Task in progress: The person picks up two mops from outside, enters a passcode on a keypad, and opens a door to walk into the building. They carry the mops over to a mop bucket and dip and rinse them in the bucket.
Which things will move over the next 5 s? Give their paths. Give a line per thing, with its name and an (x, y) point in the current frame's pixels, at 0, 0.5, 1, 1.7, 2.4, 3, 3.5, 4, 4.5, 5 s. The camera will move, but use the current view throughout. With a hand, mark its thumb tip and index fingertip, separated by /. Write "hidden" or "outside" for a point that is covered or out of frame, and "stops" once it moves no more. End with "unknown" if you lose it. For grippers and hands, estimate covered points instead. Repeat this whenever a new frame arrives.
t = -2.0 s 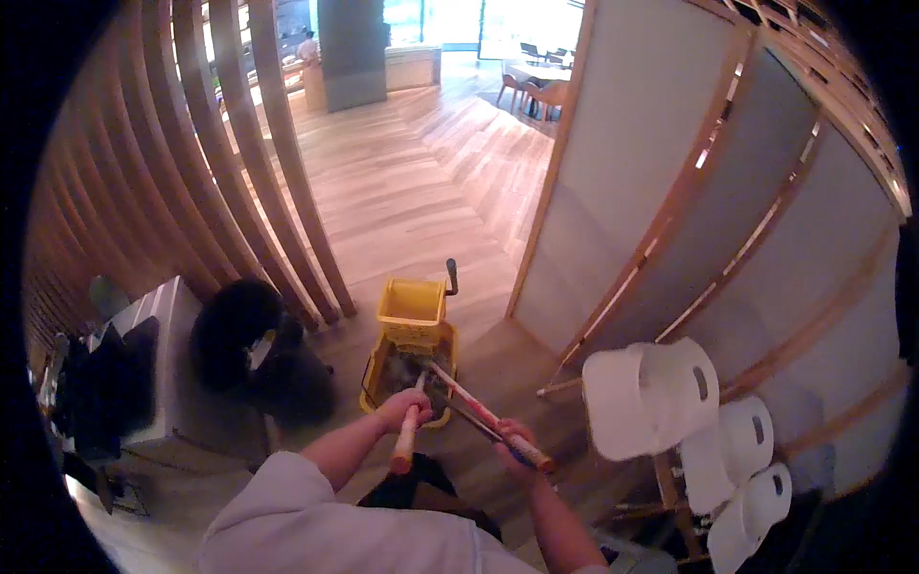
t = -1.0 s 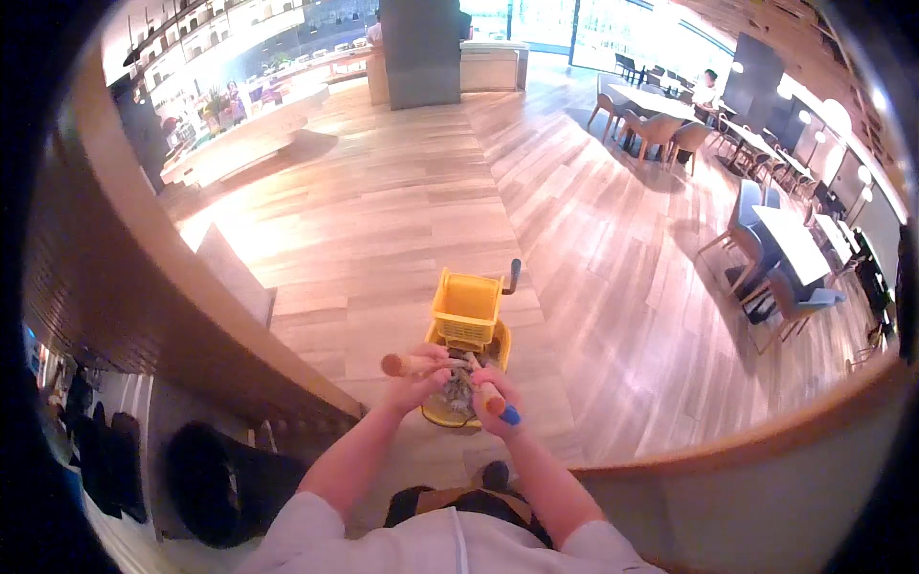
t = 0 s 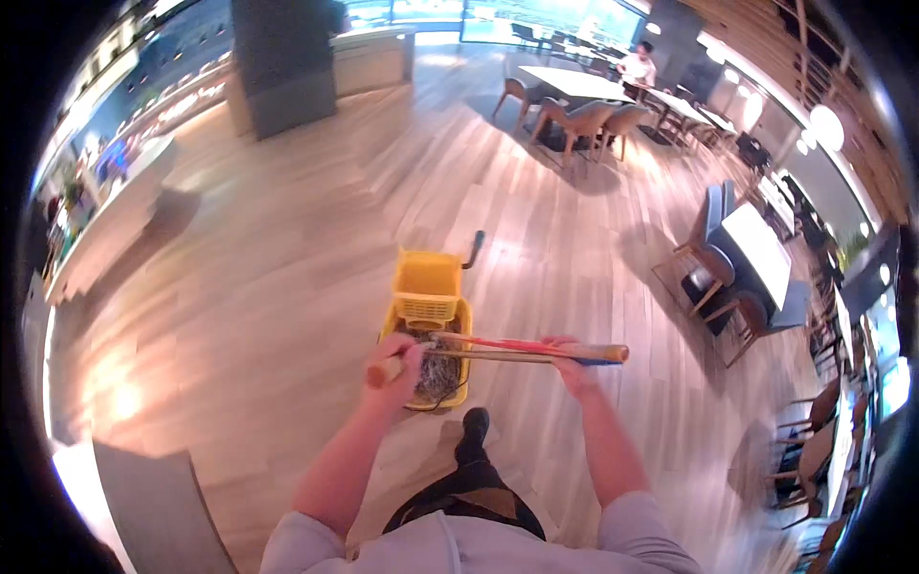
yellow mop bucket with wringer: (428, 323) (411, 311) (394, 277) (377, 259) (376, 217) (388, 198) (390, 167) (406, 169) (414, 154) (414, 154)
mop with red wooden handle: (411, 356) (401, 346) (398, 243) (375, 213) (371, 122) (373, 115) (369, 87) (346, 111) (386, 95) (399, 77)
mop with red wooden handle: (517, 346) (498, 328) (475, 271) (470, 207) (461, 140) (455, 123) (396, 95) (356, 113) (346, 72) (356, 54)
metal mop with blue grip: (514, 357) (496, 338) (472, 279) (470, 213) (459, 145) (452, 128) (393, 100) (353, 117) (342, 74) (353, 55)
left hand: (419, 367)/(418, 369) (401, 340)/(401, 345) (391, 231)/(389, 230) (351, 200)/(351, 202) (352, 107)/(353, 112) (360, 109)/(360, 111) (378, 91)/(377, 83) (324, 111)/(322, 117) (340, 74)/(340, 74) (353, 52)/(354, 50)
right hand: (552, 369)/(556, 354) (523, 338)/(523, 325) (503, 293)/(501, 277) (490, 213)/(486, 201) (487, 144)/(483, 136) (478, 126)/(479, 111) (393, 111)/(403, 92) (335, 134)/(339, 119) (376, 97)/(381, 95) (413, 68)/(410, 73)

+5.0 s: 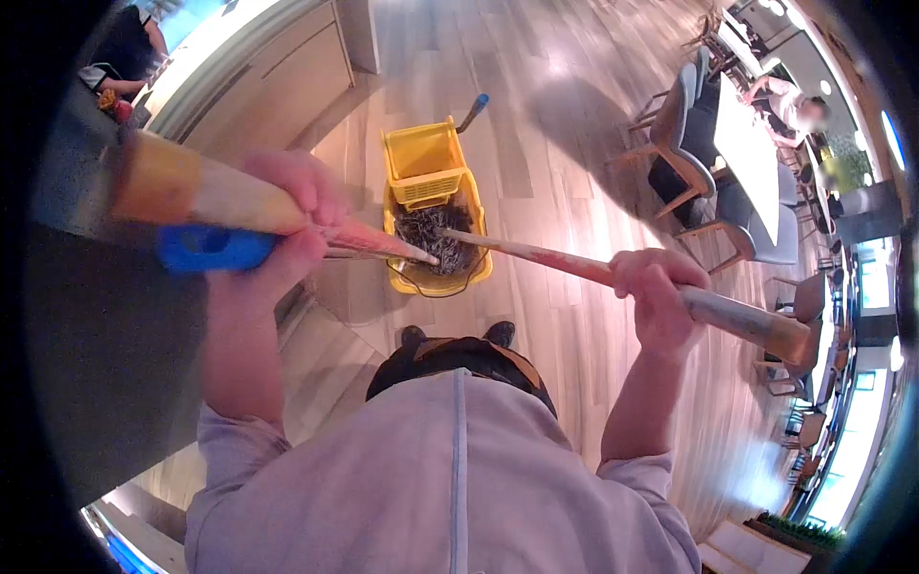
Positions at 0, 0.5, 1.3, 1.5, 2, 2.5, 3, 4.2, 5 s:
mop with red wooden handle: (582, 267) (654, 223) (461, 91) (495, 120) (519, 128) (533, 132) (537, 135) (566, 95) hidden
mop with red wooden handle: (345, 232) (348, 198) (272, 164) (346, 159) (369, 139) (371, 129) (373, 122) (281, 190) (146, 180)
metal mop with blue grip: (333, 253) (343, 215) (262, 174) (336, 169) (359, 146) (364, 137) (366, 130) (264, 200) (139, 214)
left hand: (323, 240)/(303, 194) (335, 179)/(310, 159) (262, 175)/(254, 168) (320, 168)/(301, 157) (350, 138)/(334, 122) (356, 129)/(341, 112) (361, 121)/(346, 104) (235, 174)/(227, 162) (63, 185)/(63, 162)

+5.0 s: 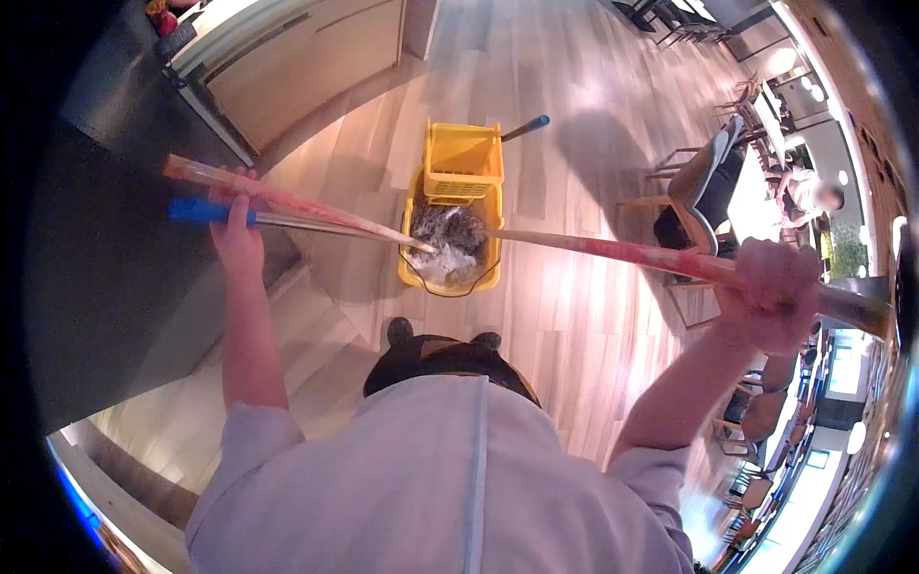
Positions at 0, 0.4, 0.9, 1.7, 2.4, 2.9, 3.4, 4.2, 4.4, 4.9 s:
mop with red wooden handle: (632, 253) (652, 220) (645, 213) (541, 202) (503, 233) (607, 263) (655, 274) (537, 197) (552, 230) (623, 273)
mop with red wooden handle: (304, 207) (295, 210) (335, 180) (355, 191) (430, 216) (513, 240) (565, 243) (486, 178) (487, 209) (517, 249)
metal mop with blue grip: (299, 222) (292, 223) (326, 195) (350, 201) (420, 232) (502, 242) (555, 245) (478, 177) (479, 214) (506, 253)
left hand: (243, 191)/(226, 167) (231, 196)/(223, 181) (286, 145)/(278, 127) (326, 157)/(320, 147) (440, 230)/(435, 216) (533, 194)/(531, 170) (588, 188)/(590, 155) (487, 159)/(482, 149) (486, 191)/(479, 182) (529, 193)/(523, 154)

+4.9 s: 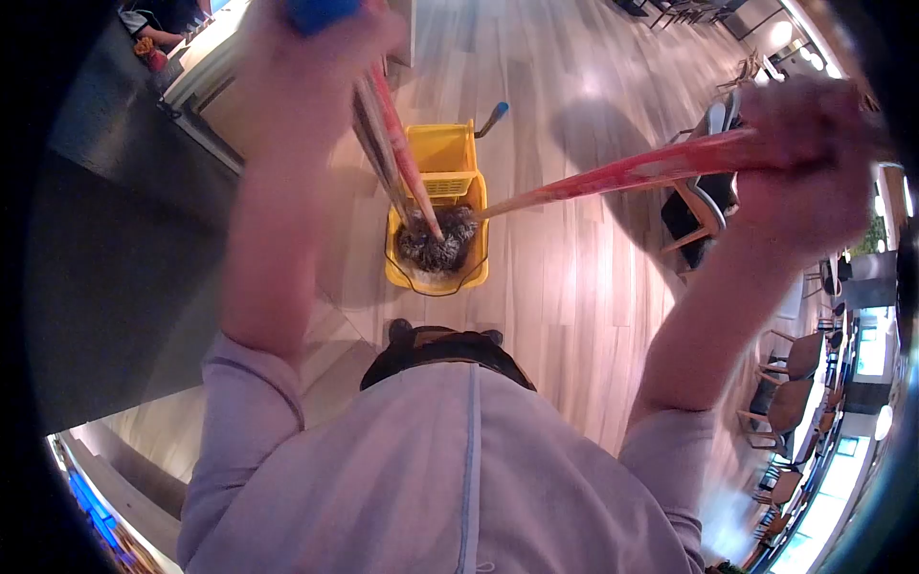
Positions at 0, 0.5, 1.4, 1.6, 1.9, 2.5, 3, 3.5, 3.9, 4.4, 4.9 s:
mop with red wooden handle: (632, 172) (589, 134) (569, 166) (644, 185) (759, 237) (572, 137) (505, 157) (727, 198) (740, 208) (512, 149) (485, 160)
mop with red wooden handle: (396, 136) (431, 148) (435, 167) (443, 181) (483, 132) (431, 138) (430, 146) (431, 121) (463, 142) (417, 161) (438, 161)
metal mop with blue grip: (376, 146) (416, 153) (422, 174) (426, 185) (452, 152) (418, 144) (421, 152) (415, 143) (446, 158) (408, 165) (432, 161)
left hand: (388, 21)/outside (437, 72)/(420, 33) (436, 141)/(423, 116) (447, 107)/(436, 67) unknown
right hand: (836, 95)/(820, 115) (659, 41)/(655, 55) (577, 114)/(585, 122) (742, 99)/(740, 106) unknown

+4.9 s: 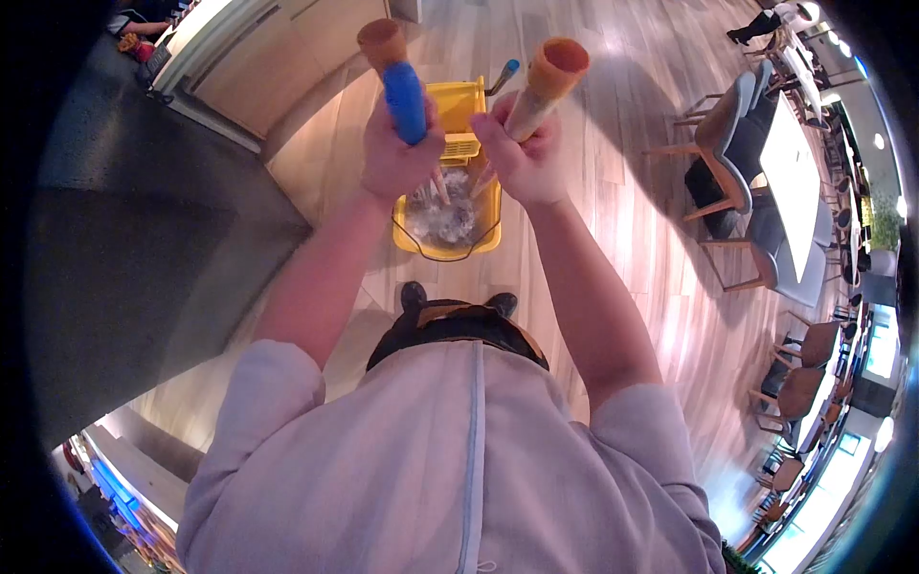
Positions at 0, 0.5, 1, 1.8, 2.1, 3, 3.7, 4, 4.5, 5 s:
mop with red wooden handle: (498, 158) (570, 243) (420, 307) (242, 284) (240, 283) (183, 309) (832, 128) hidden (765, 5) (740, 11)
mop with red wooden handle: (427, 158) (278, 238) (236, 242) (315, 244) stops
metal mop with blue grip: (418, 158) (276, 250) (231, 253) (247, 287) (321, 276) stops
left hand: (443, 129)/(421, 111) (194, 235)/(194, 222) (162, 243)/(162, 239) (192, 299)/(198, 301) (242, 321)/(252, 323) (292, 277)/(291, 217) unknown
right hand: (483, 119)/(489, 123) (623, 217)/(628, 223) unknown

